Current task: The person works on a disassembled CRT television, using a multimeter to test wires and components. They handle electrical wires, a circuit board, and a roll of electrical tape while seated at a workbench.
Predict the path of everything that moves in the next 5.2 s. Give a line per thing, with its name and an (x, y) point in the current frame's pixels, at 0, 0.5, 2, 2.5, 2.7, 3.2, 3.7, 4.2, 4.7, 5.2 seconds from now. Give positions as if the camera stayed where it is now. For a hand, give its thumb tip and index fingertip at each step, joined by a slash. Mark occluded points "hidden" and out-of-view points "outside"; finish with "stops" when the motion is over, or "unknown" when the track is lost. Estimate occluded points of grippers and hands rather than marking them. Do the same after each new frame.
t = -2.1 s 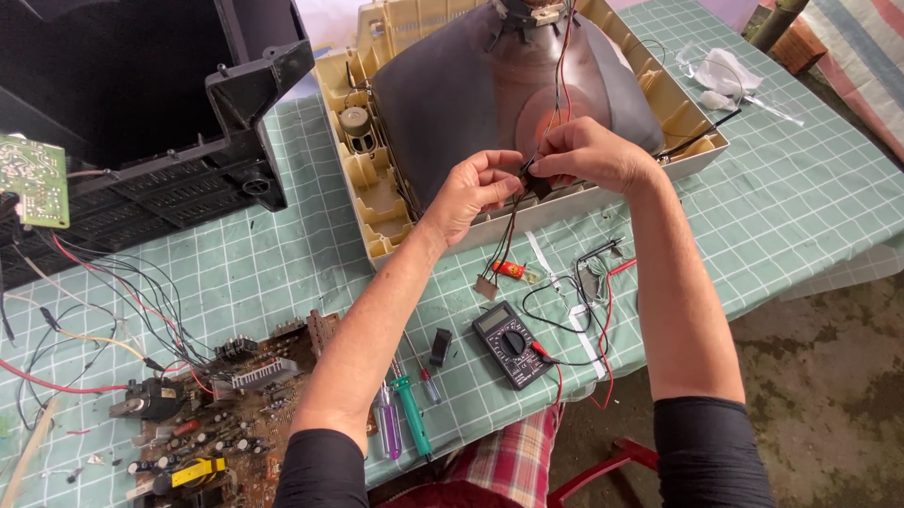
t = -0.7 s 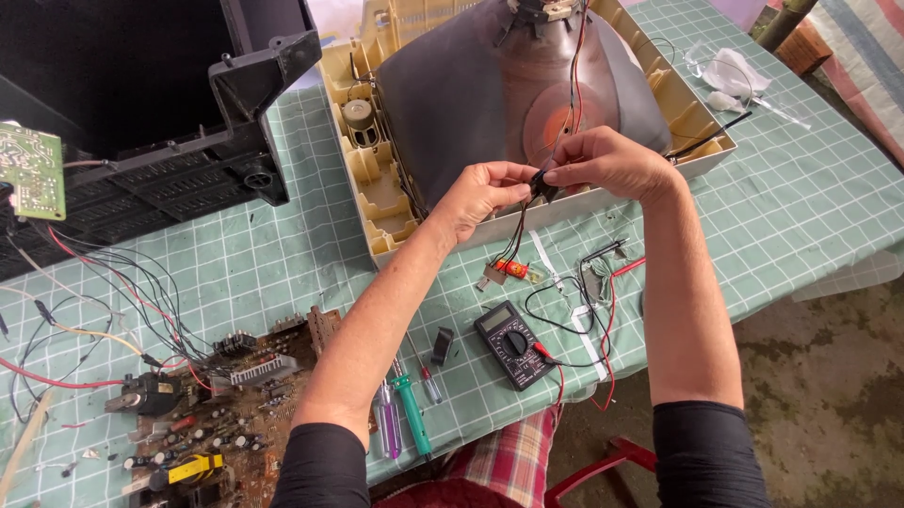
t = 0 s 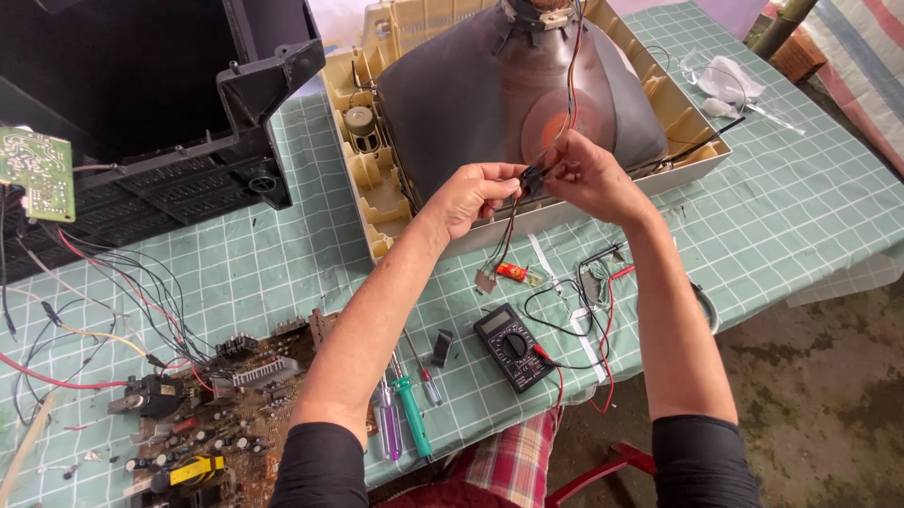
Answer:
wire bundle with white connector: (521, 195) (520, 192) (509, 165) (505, 170) (505, 170) (510, 171) (519, 170) (526, 177) stops
left hand: (521, 184)/(526, 167) (524, 185)/(531, 169) (514, 150)/(520, 144) (506, 156)/(509, 152) (508, 153)/(511, 152) (509, 153)/(513, 156) (520, 155)/(524, 152) (533, 169)/(535, 151) (534, 166)/(530, 161) (527, 160)/(523, 162)
right hand: (542, 185)/(542, 159) (535, 175)/(535, 155) (544, 151)/(540, 136) (540, 169)/(527, 159) (540, 167)/(528, 161) (537, 165)/(524, 151) (547, 167)/(534, 155) (548, 161)/(552, 173) (555, 154)/(553, 142) (541, 140)/(544, 147)

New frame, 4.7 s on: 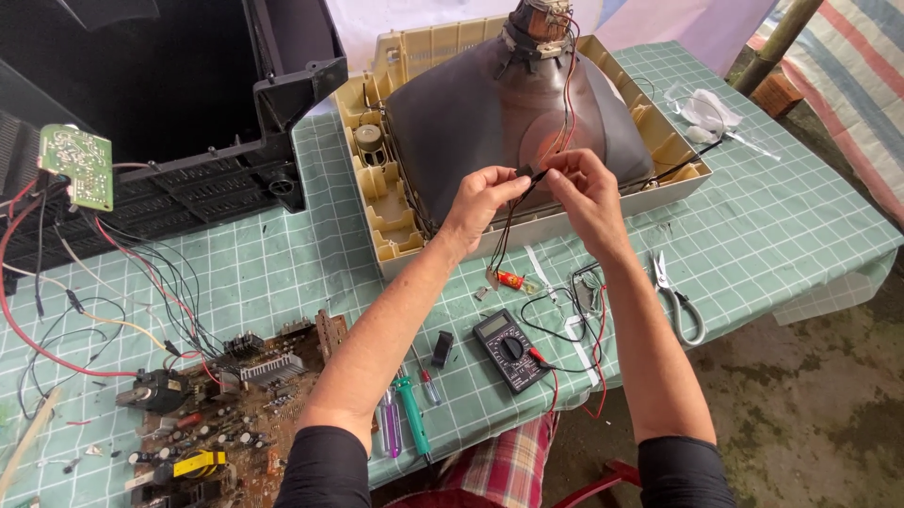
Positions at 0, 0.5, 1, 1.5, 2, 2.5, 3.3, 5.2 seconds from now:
wire bundle with white connector: (525, 192) (522, 194) (522, 189) (517, 177) (511, 183) stops
left hand: (529, 182)/(525, 178) (522, 176)/(518, 178) (519, 178)/(520, 173) (522, 162)/(522, 160) (510, 165)/(517, 174) (510, 175)/(515, 177) (498, 177)/(502, 170) (499, 186)/(505, 180)
right hand: (548, 169)/(546, 159) (536, 158)/(539, 165) (547, 153)/(545, 157) (539, 155)/(532, 162) (527, 174)/(526, 163) (518, 173)/(516, 174) (522, 179)/(515, 167) outside

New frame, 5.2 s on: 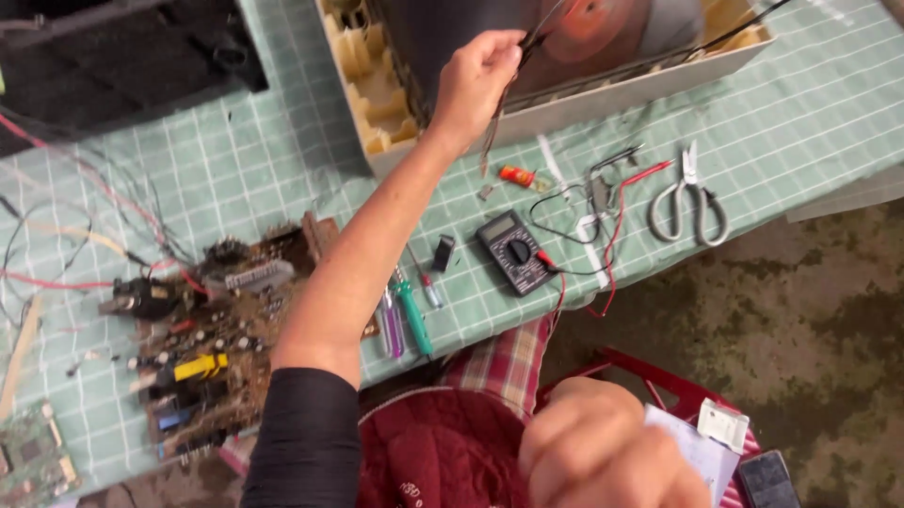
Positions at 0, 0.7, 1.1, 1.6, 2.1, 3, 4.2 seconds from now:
wire bundle with white connector: (523, 51) (567, 66) stops
roll of black electrical tape: (444, 253) (444, 253) (443, 262) (444, 267) (443, 263) (448, 262) (438, 272)
gray-handled scissors: (688, 195) (688, 195) (688, 195) (688, 195) (688, 195) (700, 218) (513, 279)
left hand: (516, 53)/(524, 45) (457, 228)/(441, 245) (434, 245)/(440, 242) (438, 262)/(437, 259) (430, 242)/(431, 243) (443, 245)/(445, 239) (449, 224)/(456, 237)
right hand: outside (438, 265)/(452, 263) (445, 281)/(446, 274) (440, 287)/(442, 279) (444, 274)/(452, 273) (678, 238)/(719, 246) (505, 307)/(545, 285)

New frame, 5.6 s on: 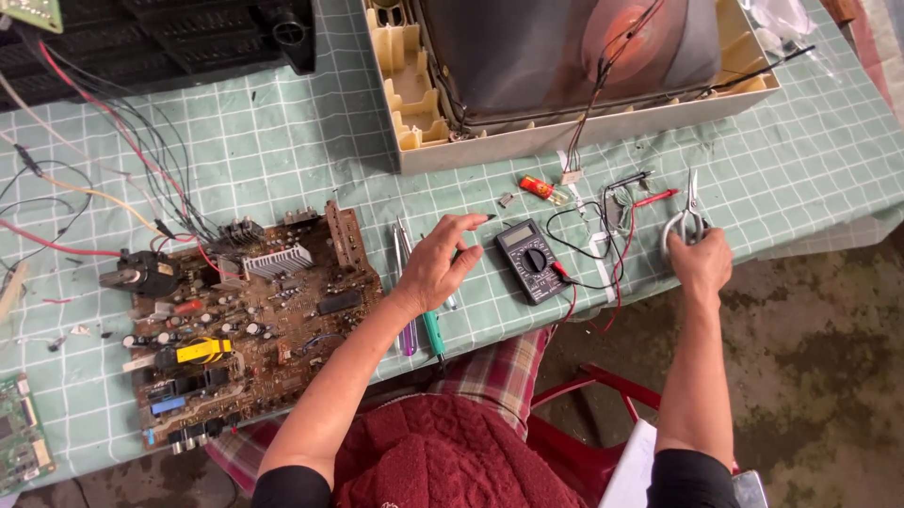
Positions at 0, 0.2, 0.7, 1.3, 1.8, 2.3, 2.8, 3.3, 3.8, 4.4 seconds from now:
small strip of black tape: (490, 217) (492, 219) (487, 229) (489, 227) (508, 223) (580, 153) (572, 124) hidden hidden hidden
left hand: (479, 248)/(483, 219) (482, 252)/(486, 224) (471, 245)/(485, 230) (473, 250)/(487, 233) (480, 256)/(491, 226) (481, 239)/(497, 211) (469, 233)/(492, 214) (539, 143)/(540, 139) (607, 100)/(606, 80) (597, 80)/(600, 81)
right hand: (669, 234)/(698, 237) (666, 226)/(701, 226) (499, 213)/(487, 238) (493, 224)/(495, 233) (516, 219)/(514, 228) (594, 147)/(588, 156) (583, 114)/(576, 125) (602, 139)/(595, 149) (610, 149)/(603, 156) (643, 60)/(634, 78)

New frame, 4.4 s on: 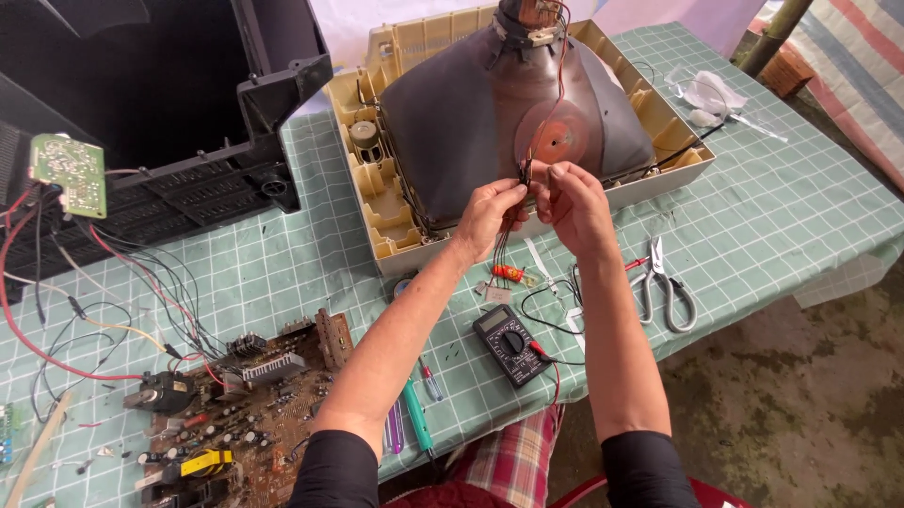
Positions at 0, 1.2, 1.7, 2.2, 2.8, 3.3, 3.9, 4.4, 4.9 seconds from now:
wire bundle with white connector: (524, 183) (497, 170) (491, 165) (484, 160) (488, 165) (487, 166) (482, 169) stops
small strip of black tape: hidden (513, 163) (531, 171) (510, 170) (510, 171) (511, 173) (503, 180) stops
left hand: (528, 186)/(533, 185) (497, 169)/(501, 167) (501, 179)/(506, 168) (498, 179)/(498, 168) (496, 182)/(497, 160) (493, 179)/(497, 162) (488, 178)/(481, 156) (490, 181)/(489, 175) (492, 183)/(488, 175)
right hand: (555, 169)/(552, 182) (521, 150)/(523, 155) (539, 154)/(538, 162) (511, 155)/(516, 152) (509, 155)/(513, 157) (506, 160)/(511, 163) (502, 167)/(508, 170) (497, 163)/(500, 165) (496, 161)/(499, 163)

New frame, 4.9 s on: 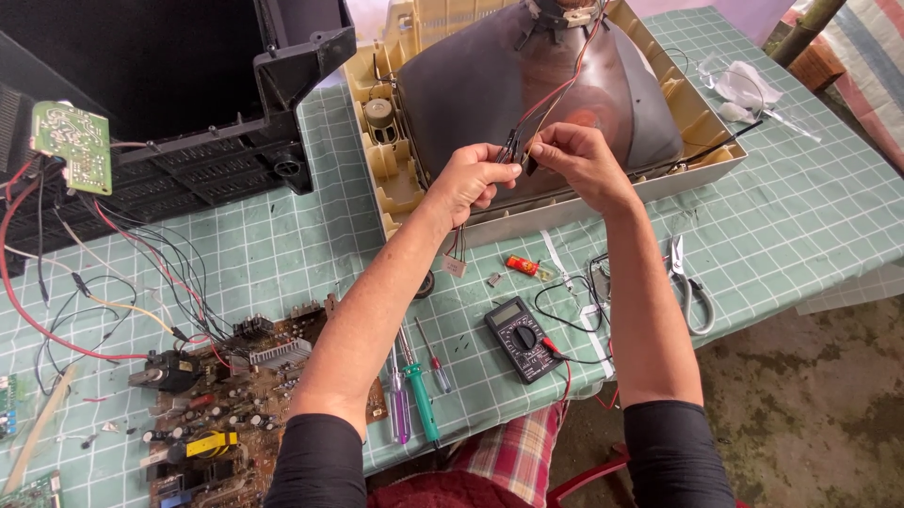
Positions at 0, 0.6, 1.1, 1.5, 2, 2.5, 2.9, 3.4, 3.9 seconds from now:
left hand: (519, 171)/(515, 162) (524, 172)/(521, 166) (523, 173)/(520, 168) (526, 169)/(523, 158) (527, 169)/(526, 159) (531, 173)/(522, 159) (532, 163)/(522, 157) (539, 170)/(536, 165) (539, 168)/(535, 169)
right hand: (525, 148)/(528, 151) (534, 148)/(538, 148) (562, 124)/(546, 138) (542, 156)/(542, 161) (549, 155)/(544, 151) (534, 149)/(536, 154) (542, 147)/(546, 154) (544, 148)/(551, 162) (549, 161)/(544, 165)

